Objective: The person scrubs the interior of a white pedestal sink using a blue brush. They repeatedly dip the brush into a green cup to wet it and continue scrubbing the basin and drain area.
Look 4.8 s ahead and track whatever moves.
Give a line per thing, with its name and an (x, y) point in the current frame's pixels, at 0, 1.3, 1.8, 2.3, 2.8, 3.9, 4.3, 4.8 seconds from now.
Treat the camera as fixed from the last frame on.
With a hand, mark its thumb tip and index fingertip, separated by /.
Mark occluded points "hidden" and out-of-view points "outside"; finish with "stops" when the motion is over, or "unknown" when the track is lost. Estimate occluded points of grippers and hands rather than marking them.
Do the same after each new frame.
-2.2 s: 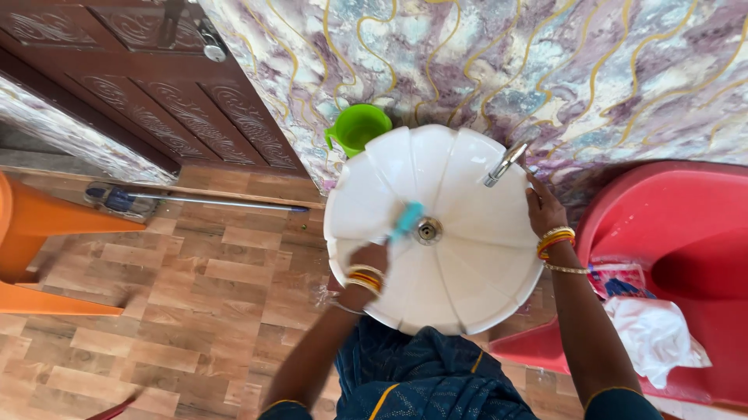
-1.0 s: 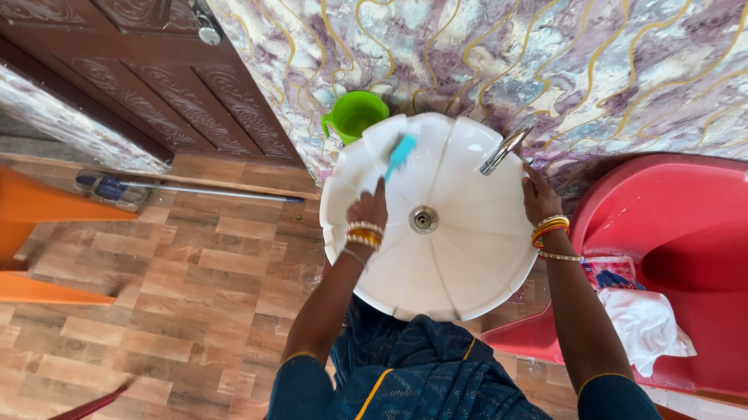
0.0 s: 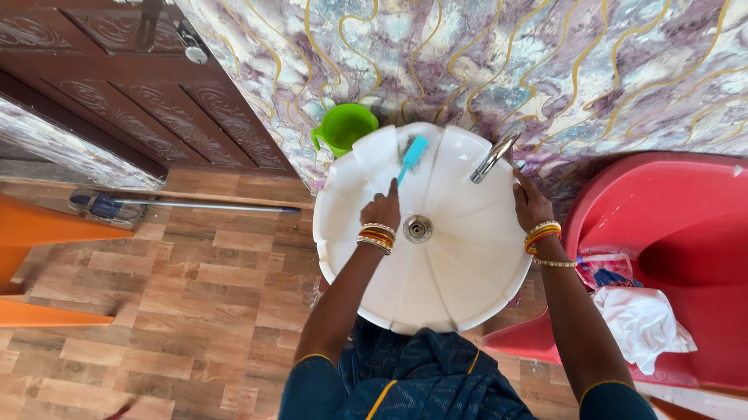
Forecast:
blue scrub brush: (410, 159) (418, 226) (428, 223) (424, 231) (419, 237) (450, 287) (429, 272) (442, 270)
left hand: (391, 209)/(391, 188) (402, 259)/(400, 242) (415, 254)/(412, 237) (415, 265)/(408, 249) (403, 271)/(400, 253) (412, 315)/(416, 296) (403, 295)/(401, 289) (405, 295)/(409, 284)
right hand: (515, 188)/(517, 173) (515, 187)/(516, 172) (525, 180)/(521, 174) (526, 179)/(519, 185) (524, 179)/(521, 189) (520, 178)/(521, 191) (521, 178)/(523, 183) (527, 198)/(527, 202)

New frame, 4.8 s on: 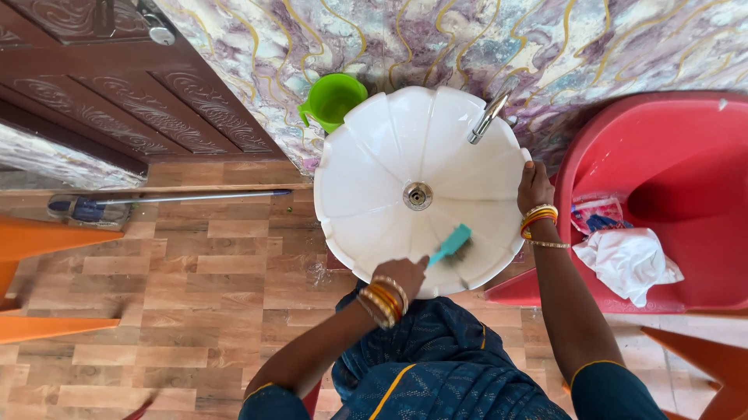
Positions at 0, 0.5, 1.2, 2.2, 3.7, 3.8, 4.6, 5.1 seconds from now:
blue scrub brush: (449, 245) (442, 265) (412, 199) (414, 200) (421, 154) (426, 192) (463, 149) (466, 159)
left hand: (415, 274)/(417, 262) (405, 282)/(407, 271) (396, 221)/(385, 236) (402, 227)/(396, 221) (415, 200)/(406, 176) (415, 234)/(411, 209) (448, 192)/(447, 171) (448, 197)/(447, 175)

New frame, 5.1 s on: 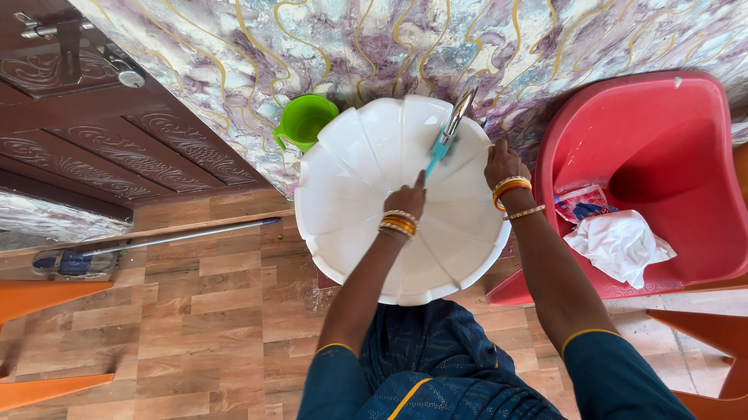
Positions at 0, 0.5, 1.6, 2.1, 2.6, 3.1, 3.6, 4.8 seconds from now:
blue scrub brush: (437, 153) (433, 156) (465, 206) (473, 211) (454, 207) (450, 222) (439, 243) (350, 213)
left hand: (426, 191)/(422, 171) (413, 196)/(414, 175) (440, 243)/(439, 230) (452, 250)/(447, 237) (432, 239)/(431, 225) (429, 254)/(428, 239) (416, 275)/(414, 257) (336, 249)/(333, 236)
right hand: (491, 150)/(497, 145) (488, 148)/(490, 137) stops

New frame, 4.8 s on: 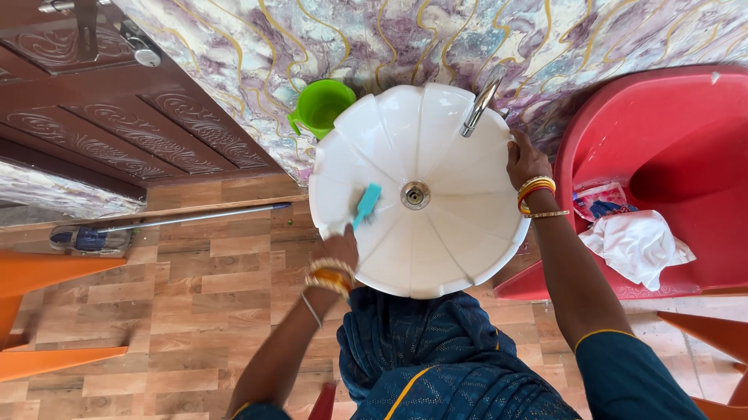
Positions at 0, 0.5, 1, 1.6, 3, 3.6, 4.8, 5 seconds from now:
blue scrub brush: (366, 205) (360, 224) (341, 180) (394, 189) (415, 158) (427, 188) (470, 157) (430, 182)
left hand: (350, 241)/(347, 227) (342, 251)/(338, 245) (331, 215)/(326, 205) (374, 224)/(375, 207) (413, 207)/(406, 179) (421, 226)/(416, 200) (447, 204)/(447, 181) (417, 220)/(416, 196)

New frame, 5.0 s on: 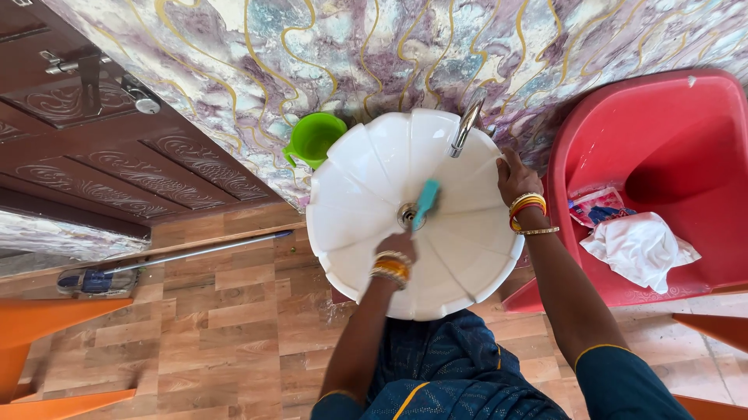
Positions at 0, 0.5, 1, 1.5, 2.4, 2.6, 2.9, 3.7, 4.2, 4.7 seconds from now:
blue scrub brush: (424, 203) (439, 229) (409, 226) (410, 226) (412, 257) (416, 229) (367, 250) (404, 225) (395, 222) (393, 214)
left hand: (415, 241)/(412, 218) (422, 266)/(418, 247) (402, 258)/(399, 245) (403, 260)/(395, 247) (396, 290)/(393, 280) (402, 257)/(398, 246) (357, 283)/(355, 267) (384, 254)/(384, 243) (377, 249)/(371, 250) (366, 234)/(362, 240)

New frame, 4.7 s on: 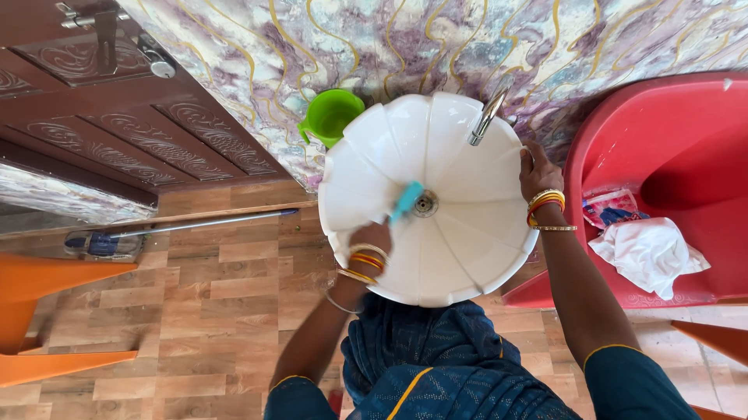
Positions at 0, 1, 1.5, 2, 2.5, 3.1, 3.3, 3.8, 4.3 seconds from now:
blue scrub brush: (404, 202) (397, 152) (415, 157) (414, 146) (404, 142) (419, 150) (432, 207) (428, 208) (432, 201)
left hand: (376, 220)/(370, 226) (389, 199)/(380, 176) (411, 195)/(401, 178) (412, 189)/(399, 172) (409, 189)/(393, 173) (420, 191)/(407, 176) (428, 237)/(416, 219) (425, 237)/(418, 222) (428, 230)/(421, 211)

